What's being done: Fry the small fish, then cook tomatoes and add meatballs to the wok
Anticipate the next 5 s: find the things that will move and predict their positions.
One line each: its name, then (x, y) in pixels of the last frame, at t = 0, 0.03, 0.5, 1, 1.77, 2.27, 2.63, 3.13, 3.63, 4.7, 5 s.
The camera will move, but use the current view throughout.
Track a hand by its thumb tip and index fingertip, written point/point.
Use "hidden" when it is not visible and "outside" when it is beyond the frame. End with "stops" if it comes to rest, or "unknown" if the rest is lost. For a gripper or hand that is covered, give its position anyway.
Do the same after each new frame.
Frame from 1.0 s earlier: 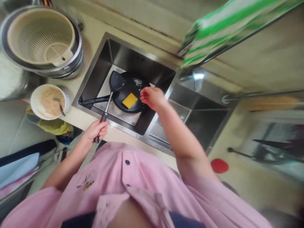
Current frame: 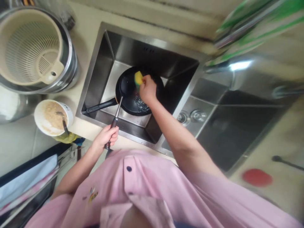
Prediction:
black spatula with steel shaft: (119, 108) (120, 107) (121, 112) (108, 105) (117, 109) (107, 88) (106, 80) (106, 81) (105, 81) stops
yellow and green sponge: (139, 79) (135, 80) (146, 79) (139, 80) (125, 83) (144, 90) (131, 81) (156, 80) (125, 102) (129, 76) (134, 82)
left hand: (121, 128)/(114, 132) (122, 128)/(115, 132) (120, 134)/(117, 135) (97, 129)/(95, 124) (98, 132)/(97, 124) (98, 119)/(96, 113) (100, 108)/(97, 102) (99, 108)/(97, 105) stops
right hand: (142, 83)/(140, 81) (138, 85)/(136, 82) (147, 82)/(148, 80) unknown

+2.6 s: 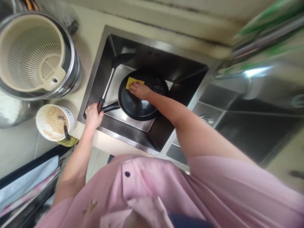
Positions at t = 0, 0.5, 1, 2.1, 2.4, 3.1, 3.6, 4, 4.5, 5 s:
black spatula with steel shaft: (109, 83) (108, 84) (108, 84) (107, 84) (106, 83) (108, 85) (118, 99) (130, 105) (138, 103) (118, 99)
yellow and green sponge: (134, 84) (161, 84) (128, 106) (133, 79) (138, 86) (149, 102) (154, 108) (154, 108) (154, 108) (151, 106)
chrome faucet lever: (255, 79) (255, 79) (255, 79) (255, 79) (255, 79) (255, 79) (249, 70) (269, 72) (258, 81) (258, 81)
left hand: (102, 111)/(99, 105) (101, 112)/(99, 108) (101, 112)/(99, 108) (101, 113)/(98, 108) (101, 112)/(99, 108) (101, 112)/(98, 107) (104, 125)/(102, 120) (110, 127)/(110, 121) (116, 123)/(116, 118) (107, 129)/(107, 126)
right hand: (132, 91)/(128, 91) (152, 88)/(153, 85) (130, 113)/(125, 109) (136, 90)/(130, 84) unknown

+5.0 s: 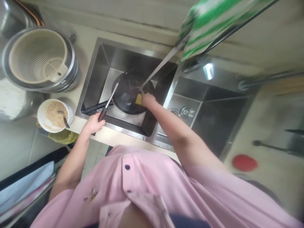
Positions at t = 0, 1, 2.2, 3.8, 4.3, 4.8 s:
black spatula with steel shaft: (112, 95) (105, 87) (110, 93) (112, 96) stops
yellow and green sponge: (140, 99) (134, 107) (143, 88) hidden (149, 86) (146, 83)
left hand: (104, 121)/(103, 120) (103, 112)/(103, 107) (106, 119)/(106, 114) (107, 122)/(107, 116) stops
right hand: (140, 102)/(143, 97) (135, 109)/(137, 106) (146, 74)/(146, 82) unknown

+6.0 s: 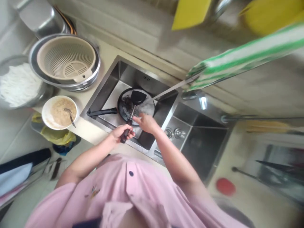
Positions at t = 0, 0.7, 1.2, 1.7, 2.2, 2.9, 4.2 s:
black spatula with steel shaft: (132, 115) (144, 124) (155, 129) (152, 138) (153, 134) (154, 129) (162, 135)
yellow and green sponge: (135, 99) (128, 98) (139, 102) (153, 96) (145, 97) outside hidden
left hand: (133, 128)/(131, 131) (120, 104)/(120, 100) (139, 104)/(138, 98) (155, 99)/(156, 98) (148, 95)/(143, 102) outside (123, 127)/(120, 123)
right hand: (132, 118)/(138, 118) (145, 131)/(147, 130) (158, 143)/(159, 135) (159, 152)/(157, 144) (159, 150)/(157, 141) (161, 144)/(156, 135) (168, 155)/(162, 141)

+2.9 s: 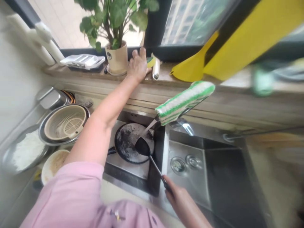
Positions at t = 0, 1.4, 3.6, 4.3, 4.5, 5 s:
black spatula with steel shaft: (156, 167) (164, 175) hidden outside outside outside
yellow and green sponge: (151, 62) hidden (142, 69) stops
black frying pan with red exterior: (134, 142) (134, 140) (134, 129) (119, 127) (126, 138) (131, 143)
left hand: (148, 68)/(145, 48) (121, 171)/(117, 166) (124, 205)/(119, 192) (106, 196)/(103, 188) (116, 208)/(110, 199) (119, 225)/(117, 212)
right hand: (169, 189)/(162, 175) (178, 205)/(169, 184) unknown

